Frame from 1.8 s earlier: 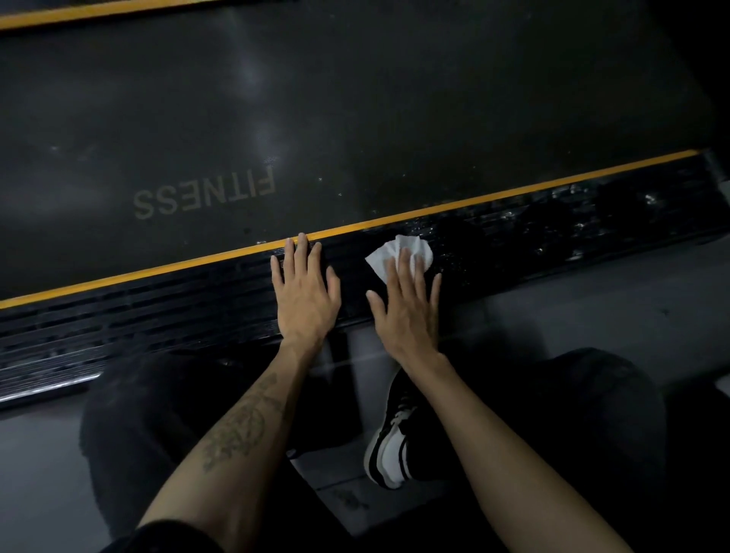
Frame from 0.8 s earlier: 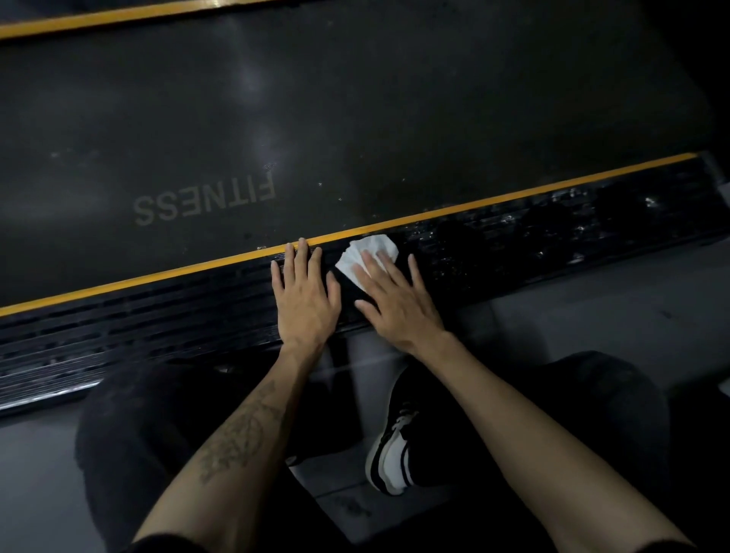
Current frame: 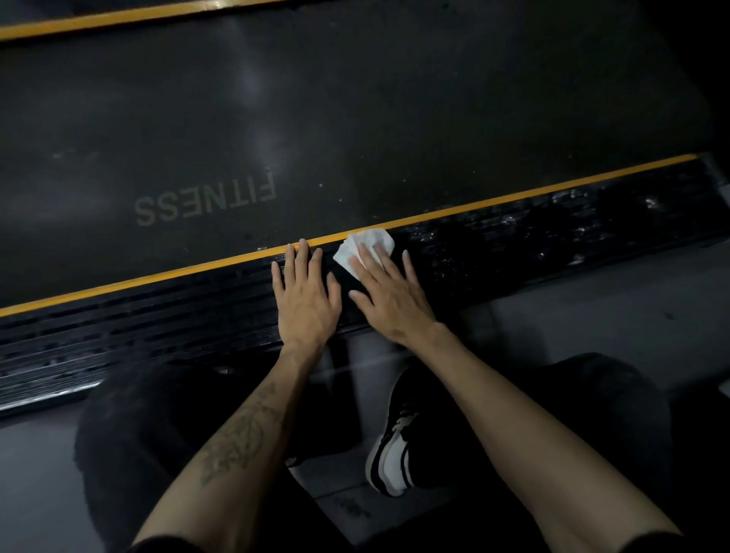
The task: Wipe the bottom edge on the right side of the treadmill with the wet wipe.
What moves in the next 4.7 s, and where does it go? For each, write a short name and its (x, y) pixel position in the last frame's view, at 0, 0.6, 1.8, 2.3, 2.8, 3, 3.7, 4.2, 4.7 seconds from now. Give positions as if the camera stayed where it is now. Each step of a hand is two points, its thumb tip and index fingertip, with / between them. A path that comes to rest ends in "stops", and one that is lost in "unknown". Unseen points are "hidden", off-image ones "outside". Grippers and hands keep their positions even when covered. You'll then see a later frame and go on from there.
white wet wipe: (365, 252) (394, 227) (388, 233) (411, 229) (405, 231) (403, 229) (399, 237) (402, 242) (413, 243)
left hand: (329, 274)/(314, 252) (329, 275)/(315, 251) (341, 272)/(331, 254) (348, 271)/(336, 248) stops
right hand: (354, 293)/(356, 259) (382, 252)/(394, 218) (388, 267)/(387, 232) (399, 263)/(408, 228) (388, 266)/(397, 225) (385, 266)/(388, 225) (376, 273)/(385, 237) (387, 277)/(393, 240) (395, 279)/(404, 241)

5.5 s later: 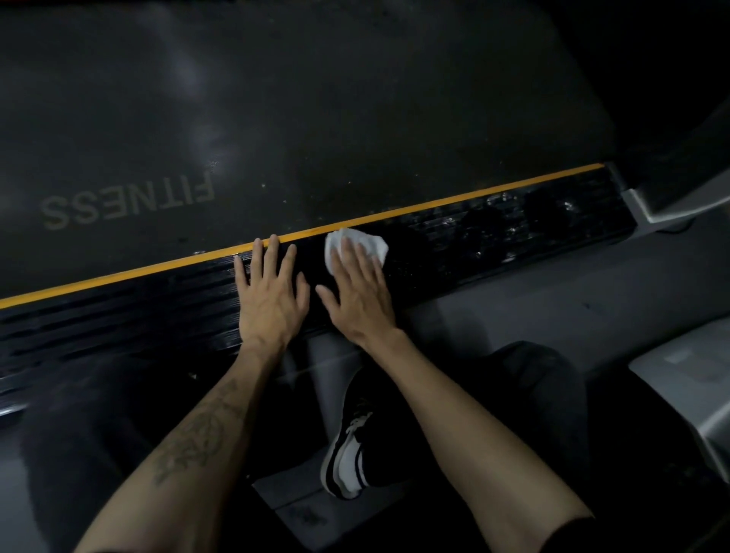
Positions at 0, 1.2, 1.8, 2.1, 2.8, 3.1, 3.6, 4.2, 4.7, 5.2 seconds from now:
white wet wipe: (355, 250) (353, 258) (376, 250) (356, 263) (357, 269) (378, 264) (369, 277) (392, 282) (373, 297) (375, 291)
left hand: (298, 274)/(285, 246) (301, 276)/(289, 246) (301, 274)/(289, 246) (301, 276)/(289, 247) (314, 273)/(302, 252) (328, 272)/(315, 245) stops
right hand: (323, 284)/(339, 246) (328, 295)/(341, 258) (358, 284)/(370, 249) (345, 299)/(349, 265) (335, 307)/(347, 269) (353, 302)/(371, 266) (352, 315)/(356, 277) (362, 315)/(379, 280) (354, 337)/(359, 298) (369, 325)/(369, 291)

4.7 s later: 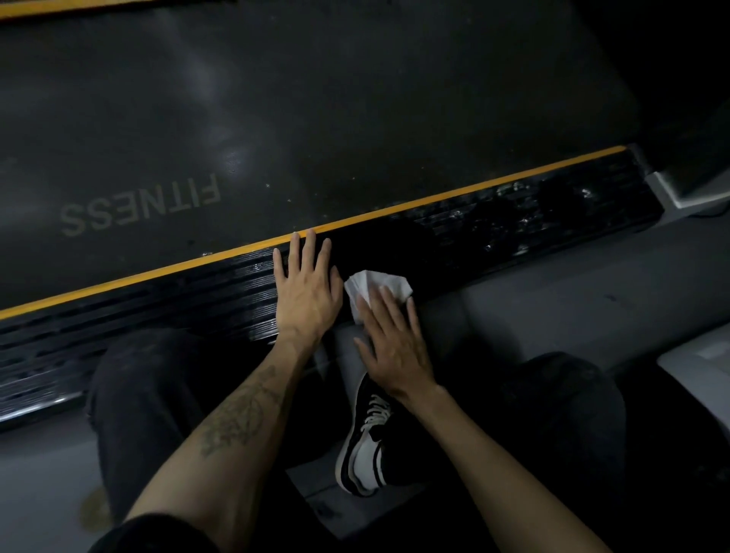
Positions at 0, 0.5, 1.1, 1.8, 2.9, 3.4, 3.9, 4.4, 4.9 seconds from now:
white wet wipe: (378, 294) (380, 288) (410, 272) (417, 264) (400, 261) (405, 256) (414, 247) (419, 244) (399, 244)
left hand: (332, 268)/(321, 240) (333, 269)/(321, 241) (342, 269)/(333, 240) (349, 261)/(333, 241) (355, 259)/(343, 232) stops
right hand: (359, 335)/(364, 295) (374, 323)/(374, 288) (388, 306)/(409, 272) (404, 299)/(414, 263) (382, 299)/(389, 262) (395, 290)/(396, 256) (402, 276)/(410, 244) (389, 276)/(407, 243) (373, 277)/(386, 243)

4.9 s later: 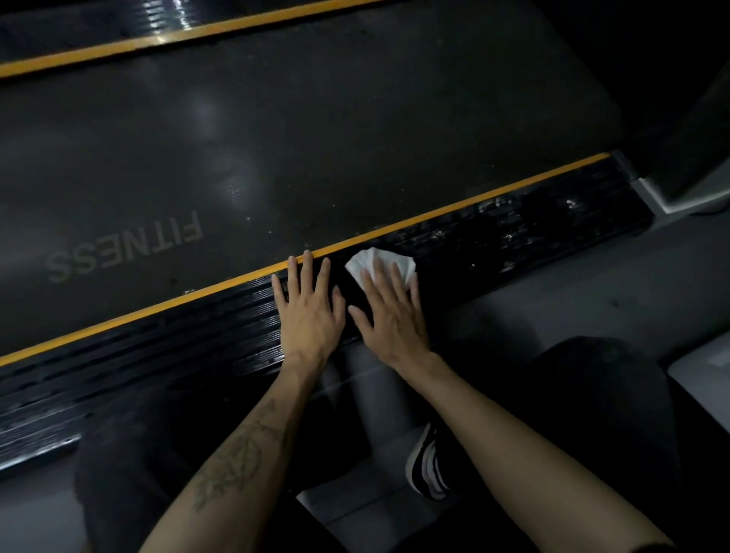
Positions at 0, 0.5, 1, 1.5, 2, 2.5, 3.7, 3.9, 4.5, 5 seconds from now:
white wet wipe: (380, 269) (369, 268) (369, 262) (395, 243) (371, 246) (356, 248) (377, 255) (406, 239) (381, 261) (392, 254)
right hand: (355, 305)/(368, 269) (354, 308)/(357, 272) (366, 292)/(360, 261) (382, 268)/(387, 239) (355, 278)/(356, 241) (349, 280)/(337, 249) (364, 288)/(365, 255) (395, 264)/(395, 236) (366, 297)/(370, 262) (377, 287)/(387, 254)

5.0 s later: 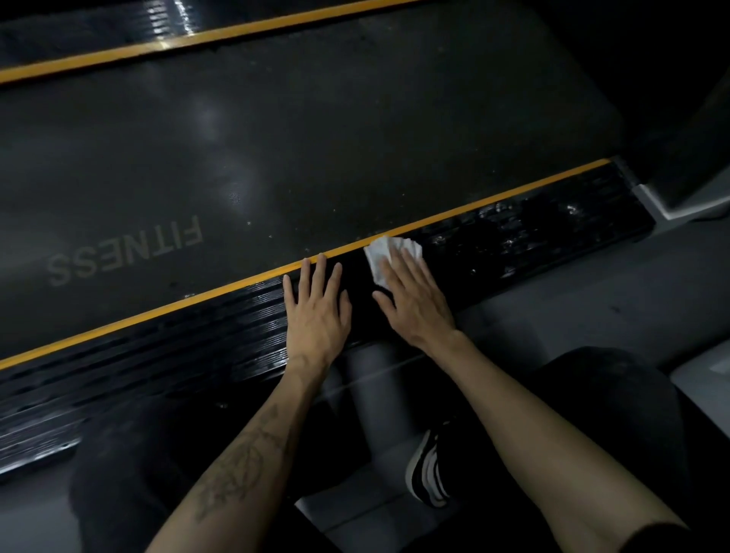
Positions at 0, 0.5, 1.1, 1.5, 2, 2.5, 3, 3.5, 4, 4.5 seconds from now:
white wet wipe: (392, 259) (412, 251) (387, 269) (391, 277) (395, 279) (427, 267) (417, 277) (401, 289) (423, 286) (447, 284)
left hand: (343, 292)/(333, 266) (344, 292)/(334, 266) (343, 292)/(333, 266) (343, 292)/(333, 267) (344, 292)/(334, 266) (343, 291)/(333, 266) (353, 295)/(341, 265) (357, 292)/(344, 268) (371, 290)/(363, 259) (381, 279)/(369, 250)
right hand: (378, 292)/(387, 259) (387, 276)/(414, 233) (364, 305)/(378, 266) (376, 310)/(385, 271) (381, 311)/(389, 271) (404, 291)/(424, 260) (384, 304)/(409, 269) (376, 323)/(395, 282) (406, 317)/(420, 278) (418, 313)/(443, 278)

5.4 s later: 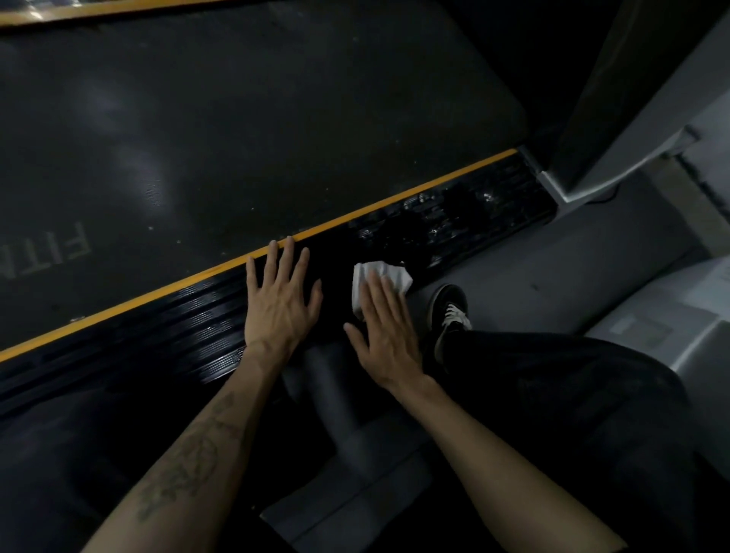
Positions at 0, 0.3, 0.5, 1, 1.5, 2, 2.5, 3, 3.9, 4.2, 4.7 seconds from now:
white wet wipe: (380, 285) (401, 268) (384, 277) (402, 259) (391, 265) (371, 266) (381, 259) (396, 245) (389, 240) (388, 233) (384, 234)
right hand: (352, 318)/(369, 279) (371, 296)/(395, 261) (369, 310)/(373, 272) (380, 284)/(399, 249) (357, 291)/(382, 254) (356, 300)/(364, 263) (369, 287)/(375, 251) (377, 270)/(391, 237) (359, 265)/(376, 231) (370, 256)/(380, 224) (354, 257)/(369, 224)

